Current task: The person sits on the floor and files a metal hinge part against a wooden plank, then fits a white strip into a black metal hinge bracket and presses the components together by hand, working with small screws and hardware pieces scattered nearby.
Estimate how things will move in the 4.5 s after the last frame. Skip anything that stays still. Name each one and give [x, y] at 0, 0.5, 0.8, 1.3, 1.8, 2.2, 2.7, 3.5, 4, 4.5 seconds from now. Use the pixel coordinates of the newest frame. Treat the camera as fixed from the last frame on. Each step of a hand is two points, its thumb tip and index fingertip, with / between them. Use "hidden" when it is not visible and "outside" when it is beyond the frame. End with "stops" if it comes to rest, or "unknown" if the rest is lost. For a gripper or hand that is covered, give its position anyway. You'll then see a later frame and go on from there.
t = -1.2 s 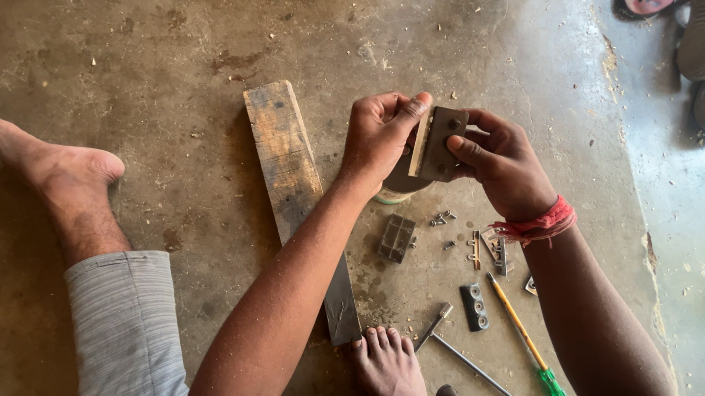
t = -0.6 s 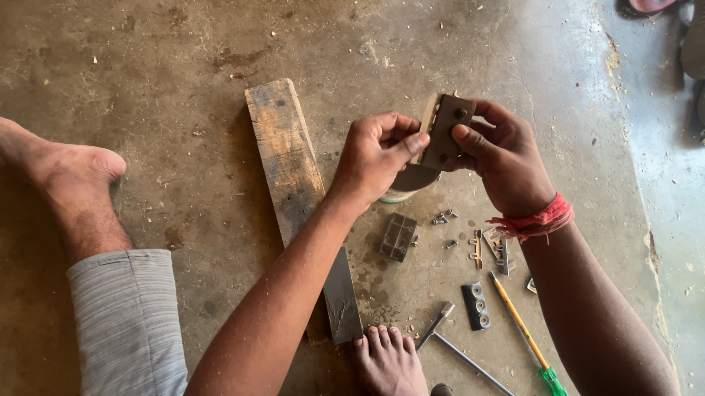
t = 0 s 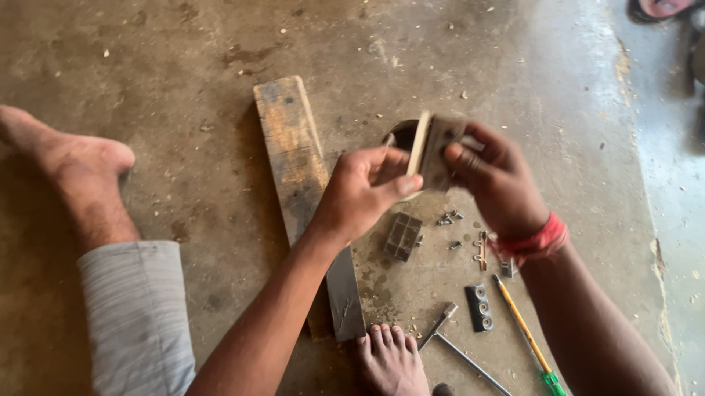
metal blade plate with white edge in black bracket: [437, 152] [361, 285] [362, 296] [379, 286] [383, 269] [383, 294] [387, 319] [394, 351] [397, 355] [400, 361]
left hand: [412, 182]/[414, 173] [346, 288]/[345, 292] [341, 275]/[345, 284] [292, 255]/[306, 270] [346, 282]/[346, 255] [358, 317]/[366, 294] [353, 327]/[351, 293] outside/[342, 329] outside/[352, 361] outside/[348, 378]
right hand: [451, 152]/[436, 132] [369, 275]/[354, 263] [370, 287]/[353, 273] [384, 293]/[392, 262] [400, 281]/[398, 259] [414, 310]/[397, 261] [415, 329]/[402, 311] [425, 369]/[430, 343] [424, 379]/[428, 344] [423, 375]/[428, 346]

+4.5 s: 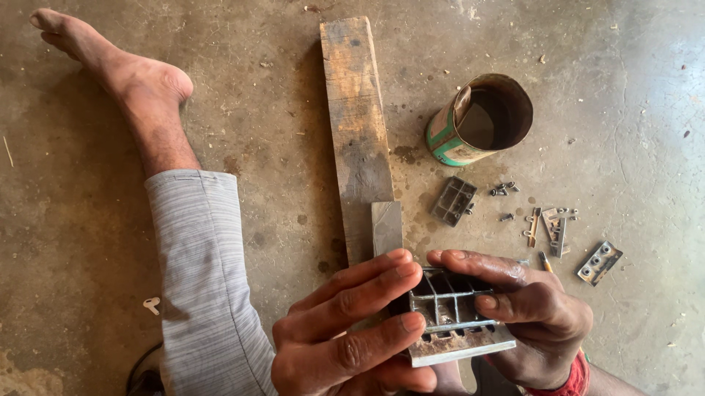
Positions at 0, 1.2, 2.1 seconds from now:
metal blade plate with white edge in black bracket: [454, 316] [422, 320] [422, 321]
left hand: [423, 383]/[408, 322] [408, 349]/[394, 341] [412, 352]/[391, 339]
right hand: [470, 334]/[480, 307] [456, 344]/[460, 307] [448, 328]/[457, 300]

